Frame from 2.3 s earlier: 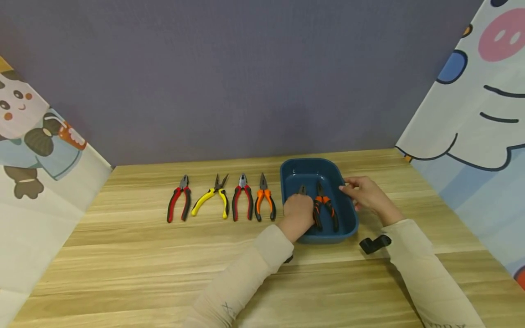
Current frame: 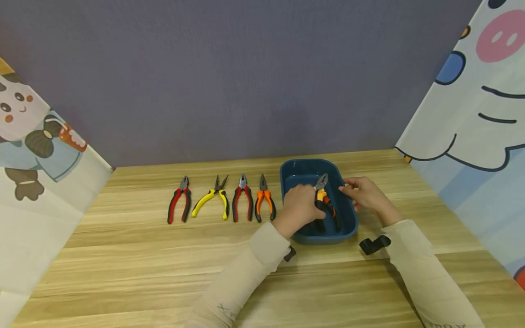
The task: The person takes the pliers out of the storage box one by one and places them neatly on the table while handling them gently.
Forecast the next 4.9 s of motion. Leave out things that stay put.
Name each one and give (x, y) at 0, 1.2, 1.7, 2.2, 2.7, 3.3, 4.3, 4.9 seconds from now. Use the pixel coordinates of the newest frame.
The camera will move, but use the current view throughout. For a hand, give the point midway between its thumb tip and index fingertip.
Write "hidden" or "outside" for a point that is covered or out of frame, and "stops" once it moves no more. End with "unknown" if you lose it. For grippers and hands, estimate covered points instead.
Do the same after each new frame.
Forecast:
yellow-orange and black combination pliers: (319, 194) (294, 196) (270, 200) (255, 201) (236, 200) (217, 207) (188, 204) (169, 202)
left hand: (322, 211) (293, 208) (268, 211) (251, 212) (233, 212) (213, 217) (183, 214) (166, 213)

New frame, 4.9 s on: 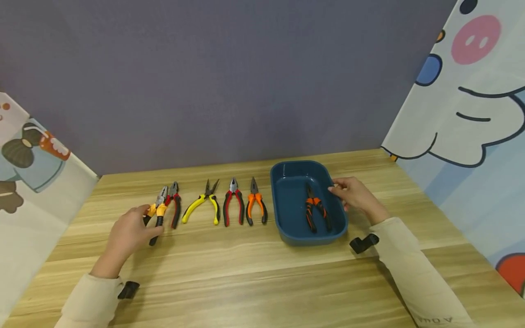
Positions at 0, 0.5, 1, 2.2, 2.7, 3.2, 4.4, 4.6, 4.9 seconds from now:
left hand: (156, 220) (149, 219) (148, 215) (147, 214) (147, 210) (177, 202) (242, 190) (254, 190) (270, 198)

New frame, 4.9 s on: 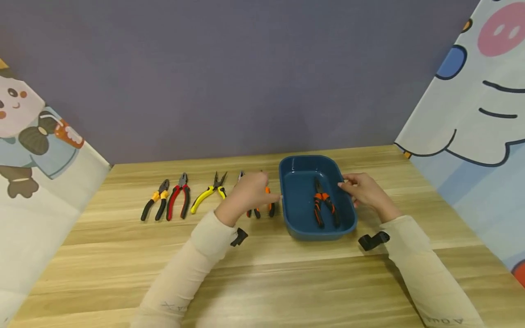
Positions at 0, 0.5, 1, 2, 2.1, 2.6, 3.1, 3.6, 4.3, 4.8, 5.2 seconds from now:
left hand: (279, 193) (302, 197) (319, 214) (338, 220) (339, 220) (338, 217) (330, 218) (326, 216) (324, 215) (324, 214) (323, 209)

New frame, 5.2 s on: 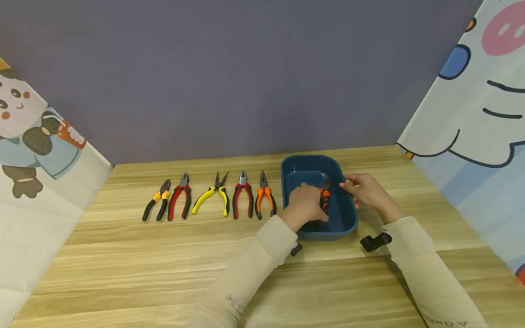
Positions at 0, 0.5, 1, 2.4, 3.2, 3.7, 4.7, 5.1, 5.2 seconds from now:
orange and black striped long-nose pliers: (324, 194) (324, 190) (307, 187) (235, 192) (201, 199) (178, 200) (142, 199) (134, 197) (133, 197)
left hand: (325, 210) (324, 213) (304, 205) (232, 208) (198, 214) (172, 217) (138, 216) (129, 211) (128, 211)

